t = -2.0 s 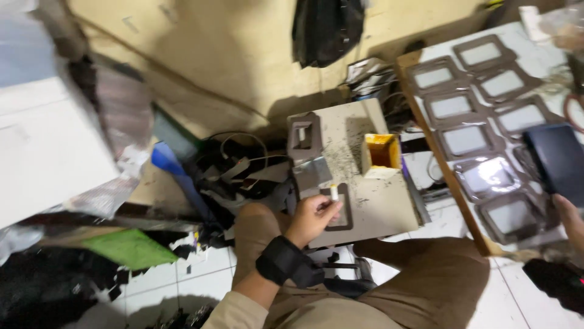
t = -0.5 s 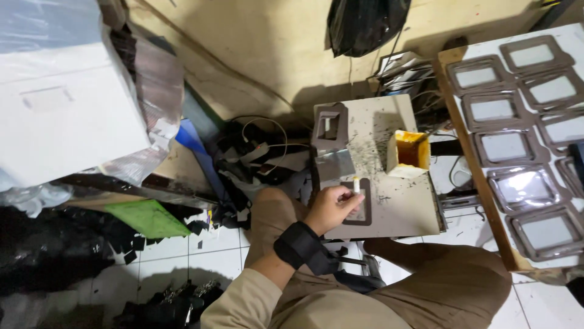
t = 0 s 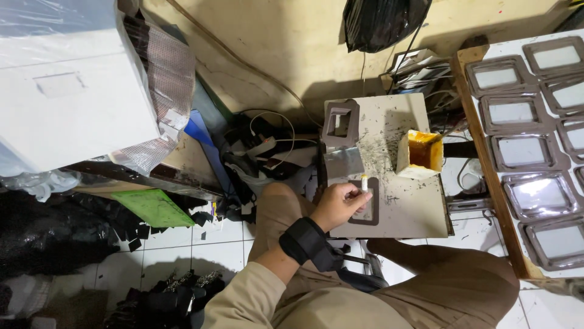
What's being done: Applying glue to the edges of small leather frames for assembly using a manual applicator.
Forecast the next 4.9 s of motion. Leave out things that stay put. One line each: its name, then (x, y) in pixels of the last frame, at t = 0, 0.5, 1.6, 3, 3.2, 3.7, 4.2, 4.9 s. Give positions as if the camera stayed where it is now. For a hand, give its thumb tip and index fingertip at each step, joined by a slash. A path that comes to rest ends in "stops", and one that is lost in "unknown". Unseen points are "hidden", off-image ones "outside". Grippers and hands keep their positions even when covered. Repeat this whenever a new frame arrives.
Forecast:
small white glue applicator: (364, 184) (356, 185) (362, 185) (362, 183) (366, 176) (370, 175) (371, 179) (433, 150)
left hand: (371, 195)/(363, 201) (361, 197)/(357, 204) (366, 197)/(364, 203) (367, 195)/(364, 202) (370, 190)/(364, 198) (376, 187)/(367, 196) (375, 190)/(370, 194) (352, 189)/(351, 178)

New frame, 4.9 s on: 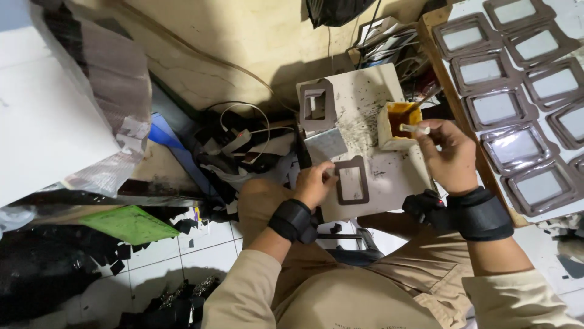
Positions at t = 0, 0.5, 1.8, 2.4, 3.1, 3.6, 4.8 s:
small white glue applicator: (413, 129) (408, 125) (407, 137) (356, 162) (348, 160) (347, 160) (346, 196)
right hand: (418, 135)/(419, 124) (411, 126)/(414, 118) (408, 132)/(407, 123) (357, 160)/(356, 153) (350, 160)/(349, 154) (351, 162)/(349, 156) (348, 198)/(349, 197)

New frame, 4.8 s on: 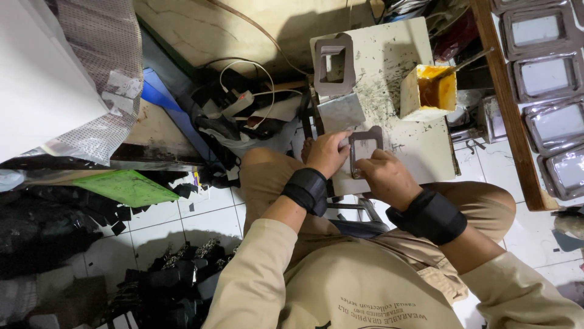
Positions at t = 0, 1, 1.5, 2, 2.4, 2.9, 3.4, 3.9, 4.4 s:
small white glue applicator: (358, 171) (433, 98) (436, 98) (417, 123) (357, 150) (351, 151) (351, 159) (352, 172) (407, 133)
brown leather frame: (366, 152) (372, 172) (370, 164) (366, 159) (363, 161) (361, 163) (360, 163) (364, 156) (369, 157)
left hand: (350, 147)/(352, 132) (372, 148)/(385, 141) (349, 150)/(354, 136) (340, 155)/(340, 145) (337, 152)/(341, 145) stops
right hand: (360, 173)/(362, 172) (438, 98)/(440, 87) (440, 99)/(440, 91) (427, 115)/(424, 112) (358, 147)/(357, 139) (352, 148)/(353, 142) (353, 158)/(351, 154) (354, 171)/(352, 169) (413, 135)/(407, 127)

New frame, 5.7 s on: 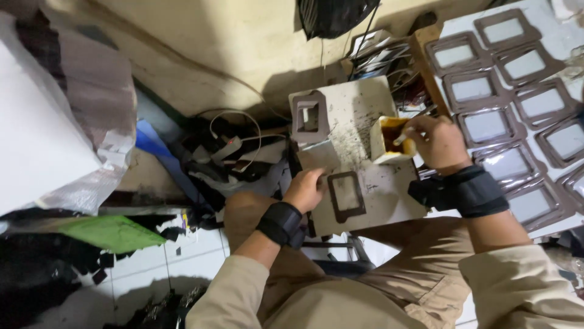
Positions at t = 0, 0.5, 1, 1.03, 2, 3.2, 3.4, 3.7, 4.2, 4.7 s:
small white glue applicator: (401, 138) (350, 174) (342, 170) (342, 170) (342, 178) (362, 184) (399, 144) (401, 133) (396, 133) (409, 148)
left hand: (326, 184)/(328, 170) (335, 196)/(330, 169) (345, 192)/(329, 169) (346, 193)/(329, 168) (347, 210)/(331, 174) (344, 219)/(329, 170) (345, 220)/(327, 185) (342, 220)/(326, 196) (336, 201)/(344, 192) (328, 175)/(333, 169)
right hand: (408, 133)/(407, 127) (353, 172)/(351, 163) (344, 171)/(343, 164) (344, 171)/(343, 164) (343, 178)/(342, 175) (365, 184)/(367, 185) (406, 150)/(402, 140) (406, 138)/(405, 129) (400, 133)/(400, 129) (414, 140)/(414, 137)

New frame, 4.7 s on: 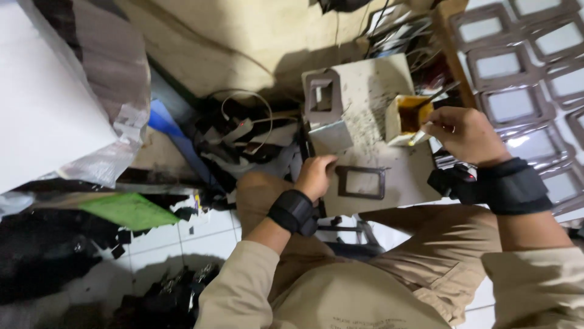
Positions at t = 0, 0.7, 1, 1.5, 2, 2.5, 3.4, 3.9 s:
small white glue applicator: (418, 137) (351, 168) (350, 169) (350, 174) (346, 189) (385, 162) (407, 144) (408, 143)
brown leather frame: (362, 182) (357, 183) (357, 184) (356, 184) (354, 183) (359, 184) (353, 192) (353, 192)
left hand: (333, 165)/(338, 159) (339, 175)/(338, 168) (339, 176)/(338, 170) (339, 176)/(338, 171) (340, 175)/(337, 170) (342, 173)/(346, 167) (324, 149)/(315, 135) (324, 152)/(316, 141)
right hand: (424, 128)/(424, 126) (356, 166)/(357, 160) (356, 166)/(357, 161) (356, 172)/(355, 166) (348, 187)/(347, 183) (392, 161)/(393, 156) (419, 145)/(421, 138) (416, 145)/(419, 138)

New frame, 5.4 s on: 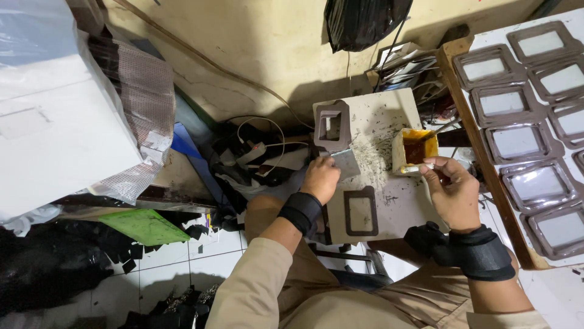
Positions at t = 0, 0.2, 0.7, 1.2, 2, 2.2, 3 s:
small white glue applicator: (415, 168) (413, 169) (416, 169) (415, 169) (411, 157) (404, 158) (391, 154)
clear plastic sheet: hidden hidden hidden (342, 165) (368, 162) stops
left hand: (336, 176)/(333, 177) (336, 174)/(325, 158) (334, 173)/(325, 160) (330, 164)/(330, 163) (350, 172)/(350, 160) (365, 176)/(354, 163) (374, 185)/(354, 170)
right hand: (422, 171)/(425, 162) (423, 171)/(426, 163) (425, 170)/(428, 163) (423, 170)/(425, 163) (407, 177)/(403, 169) (395, 181)/(392, 174) (389, 187)/(383, 181)

